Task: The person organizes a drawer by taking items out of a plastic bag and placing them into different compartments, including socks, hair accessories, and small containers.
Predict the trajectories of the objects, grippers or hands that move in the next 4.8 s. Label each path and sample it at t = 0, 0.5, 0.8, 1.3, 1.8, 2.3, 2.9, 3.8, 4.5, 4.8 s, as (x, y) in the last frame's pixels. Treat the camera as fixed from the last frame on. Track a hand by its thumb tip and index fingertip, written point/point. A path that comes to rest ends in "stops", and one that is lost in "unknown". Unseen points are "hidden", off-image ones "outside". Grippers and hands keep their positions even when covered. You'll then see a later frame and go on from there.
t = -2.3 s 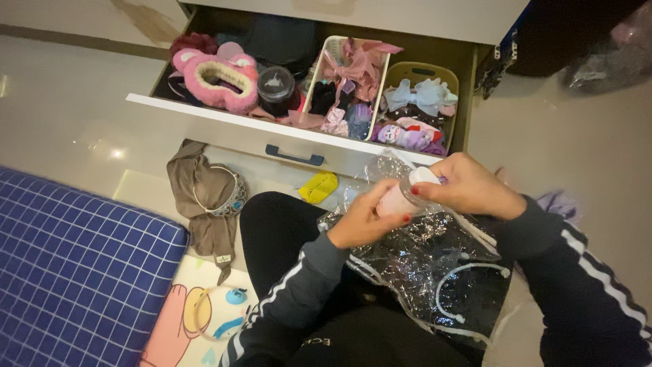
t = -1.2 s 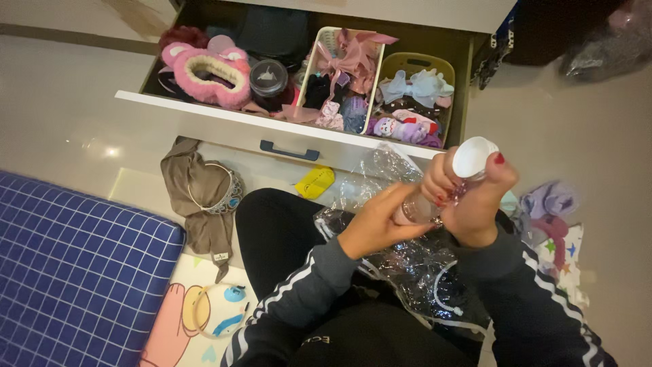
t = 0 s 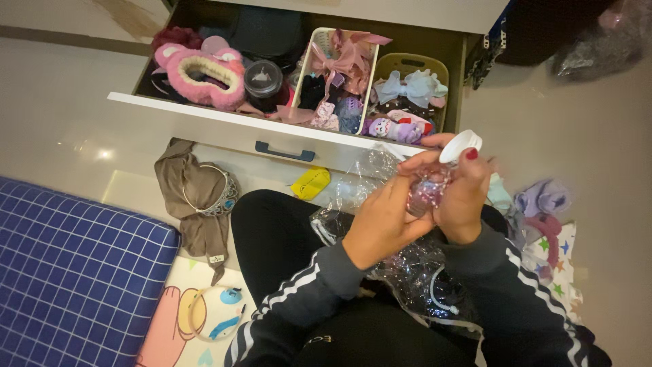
small clear jar with pink label: (420, 198) (414, 195) (413, 198) (412, 197) (412, 200) (404, 202) (394, 205) (391, 197) (388, 196) (387, 195)
white jar lid: (461, 147) (465, 159) (463, 159) (471, 153) (480, 133) (460, 140) (465, 162) (429, 195) (398, 202) (411, 181)
handful of tiny pink and purple hair clips: (433, 186) (424, 187) (423, 192) (413, 195) (413, 198) (404, 200) (394, 204) (391, 195) hidden hidden
left hand: (432, 218)/(416, 174) (428, 206)/(412, 176) (426, 208)/(416, 179) (426, 210)/(416, 178) (431, 208)/(421, 180) (423, 210)/(414, 185) (406, 214)/(400, 147) (406, 202)/(383, 132) (416, 231)/(375, 145) (407, 216)/(397, 174)
right hand: (473, 145)/(430, 141) (491, 160)/(426, 143) (495, 162)/(424, 141) (500, 158)/(430, 138) (511, 138)/(441, 131) (486, 142)/(426, 141) (489, 167)/(430, 158) (402, 198)/(401, 190) (382, 218)/(390, 197) (395, 186)/(400, 172)

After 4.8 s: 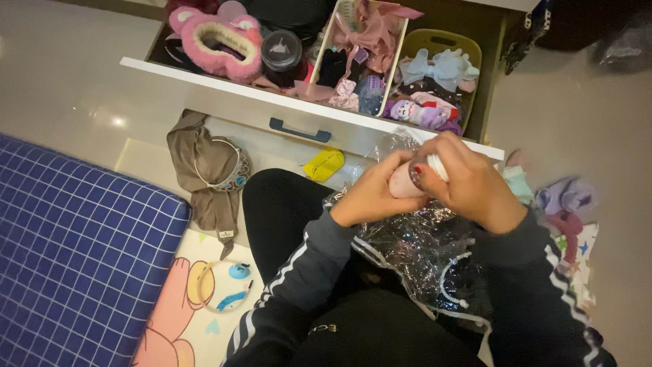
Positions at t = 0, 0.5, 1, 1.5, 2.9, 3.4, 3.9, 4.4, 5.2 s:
small clear jar with pink label: (406, 179) (380, 158) (363, 127) (364, 87) hidden hidden hidden hidden (385, 85)
white jar lid: (436, 167) (407, 137) (381, 103) (381, 73) hidden hidden hidden hidden hidden
small yellow pouch: (324, 164) (324, 164) (324, 164) (324, 164) (324, 164) (331, 170) (317, 109) (358, 46) (359, 87)
left hand: (426, 204)/(419, 157) (391, 185)/(397, 153) (374, 148)/(368, 115) (363, 102)/(354, 64) (327, 170)/(318, 162) (322, 181)/(317, 175) (313, 144)/(319, 130) (338, 99)/(334, 98) (375, 191)/(359, 160)
right hand: (418, 172)/(425, 156) (390, 139)/(398, 128) (386, 126)/(383, 92) (383, 57)/(388, 73) (368, 76)/(365, 53) (364, 68)/(364, 43) (355, 111)/(349, 80) (368, 62)/(375, 50) (465, 220)/(470, 193)

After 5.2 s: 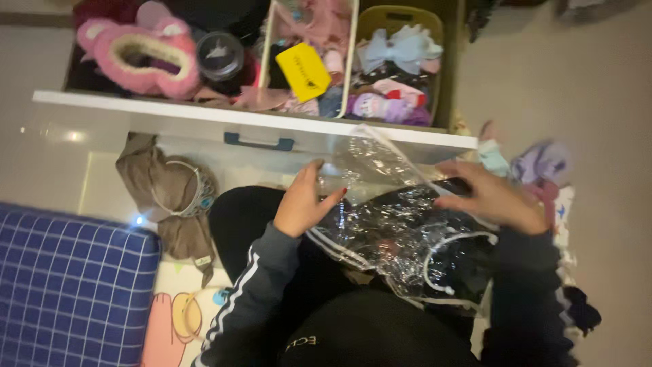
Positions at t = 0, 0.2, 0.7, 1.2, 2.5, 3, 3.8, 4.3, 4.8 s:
clear plastic bag with white trim: (392, 216) (399, 215) (448, 190) (457, 194) (380, 133) (418, 137) (455, 210) (434, 213) (421, 208)
left hand: (344, 189)/(322, 159) (355, 192)/(339, 163) (355, 186)/(344, 161) (379, 256)/(381, 250) (296, 96)/(297, 89) (345, 131)/(360, 106) (415, 197)/(405, 161) (405, 190)/(396, 163) (400, 184)/(390, 160)
right hand: (441, 202)/(442, 171) (443, 214)/(446, 189) (541, 217)/(540, 215) (548, 232)/(552, 227) (472, 174)/(474, 171) (514, 188)/(514, 184) (523, 250)/(515, 241) (479, 234)/(499, 231) (464, 235)/(469, 240)

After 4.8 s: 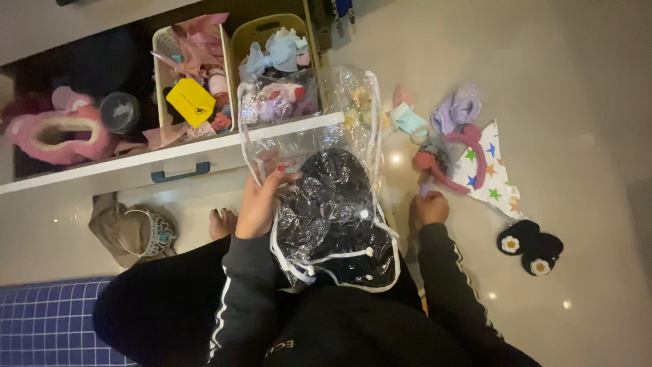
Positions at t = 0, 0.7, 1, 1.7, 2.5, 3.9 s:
clear plastic bag with white trim: (318, 183) (275, 179) (279, 194) (273, 211) (285, 188) (267, 208)
lavender comb: (425, 186) (453, 133) (318, 39) hidden hidden hidden
gray-blue fabric hair bow: (446, 153) hidden hidden hidden (436, 155) (228, 62)
left hand: (278, 169)/(274, 152) (220, 179)/(216, 163) (223, 200)/(225, 192) (231, 216)/(224, 207) (249, 195)/(237, 179) (238, 82)/(201, 48)
right hand: (418, 196)/(426, 198) (443, 152)/(450, 153) (321, 84)/(324, 74) (239, 96)/(242, 90) (434, 167)/(448, 151) (241, 70)/(227, 37)

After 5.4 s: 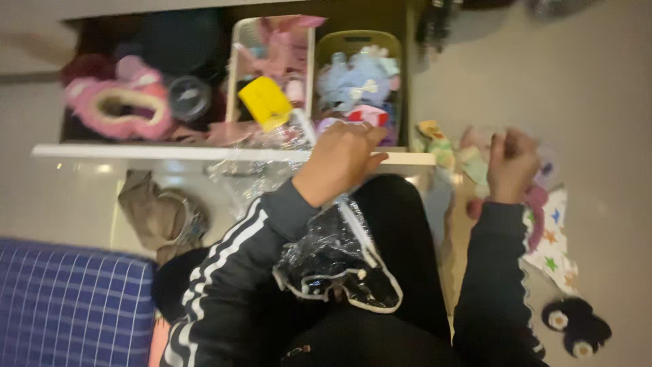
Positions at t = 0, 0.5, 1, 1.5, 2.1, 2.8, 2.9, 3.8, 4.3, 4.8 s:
beige hair tie: hidden (278, 83) (271, 88) (264, 92) stops
fluffy pink bear-ear headband: (120, 106) (120, 106) (120, 106) (133, 102) (50, 202) (114, 190) (110, 191) (9, 198) outside outside
bunch of headbands with pink ears and gray pompoms: (130, 67) (130, 67) (130, 67) (130, 67) (130, 67) (140, 101) (139, 102) (17, 168) (82, 205) outside
dusty pink bow headband: hidden hidden hidden hidden (152, 132) (152, 132) (152, 132) (152, 132) (152, 132) (125, 159)
left hand: (387, 160)/(378, 141) (258, 149)/(246, 133) (179, 155)/(178, 151) (140, 165)/(140, 161) (97, 206)/(93, 211) (139, 190)/(140, 195) (132, 191)/(137, 193) (64, 254)/(47, 261) (73, 242)/(48, 245) (118, 213)/(110, 210)
right hand: (498, 139)/(503, 136) (295, 77)/(292, 63) (208, 137)/(187, 118) (168, 129)/(162, 119) (134, 128)/(146, 121) (151, 140)/(143, 114) (154, 138)/(144, 116) (120, 213)/(100, 208) (176, 243)/(165, 243) (154, 159)/(138, 143)

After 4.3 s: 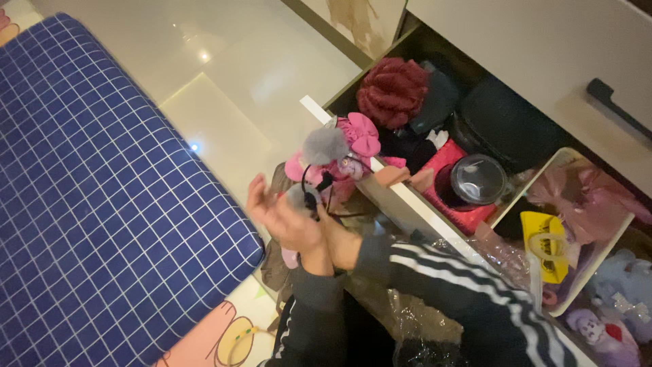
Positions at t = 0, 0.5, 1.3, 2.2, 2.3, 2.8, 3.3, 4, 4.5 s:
bunch of headbands with pink ears and gray pompoms: (322, 183) (320, 208) stops
dusty pink bow headband: (403, 177) (395, 184) (313, 195) stops
black headband with hot pink crown: hidden hidden hidden (394, 117) (366, 131) (283, 190) (268, 183) stops
large black fabric bow: hidden hidden hidden (390, 77) (389, 82) (385, 109) (344, 114) (273, 227) (273, 227)
dark red ruffled scrunchie: (393, 92) (393, 92) (393, 92) (393, 92) (393, 92) (393, 92) (393, 92) (380, 100) (292, 151)
left hand: (279, 200)/(259, 185) (304, 181)/(296, 169) (252, 208)/(244, 195) (323, 169)/(331, 160) (309, 167)/(319, 155) (253, 206)/(226, 198) (263, 218)/(242, 208) (271, 220)/(251, 210) (267, 224)/(245, 212)
right hand: (315, 242)/(306, 232) (391, 185)/(384, 152) (368, 162)/(355, 130) (418, 101)/(416, 102) (398, 121)/(391, 123) (343, 141)/(343, 121) (360, 144)/(358, 133) (375, 122)/(376, 86) (324, 176)/(316, 161)

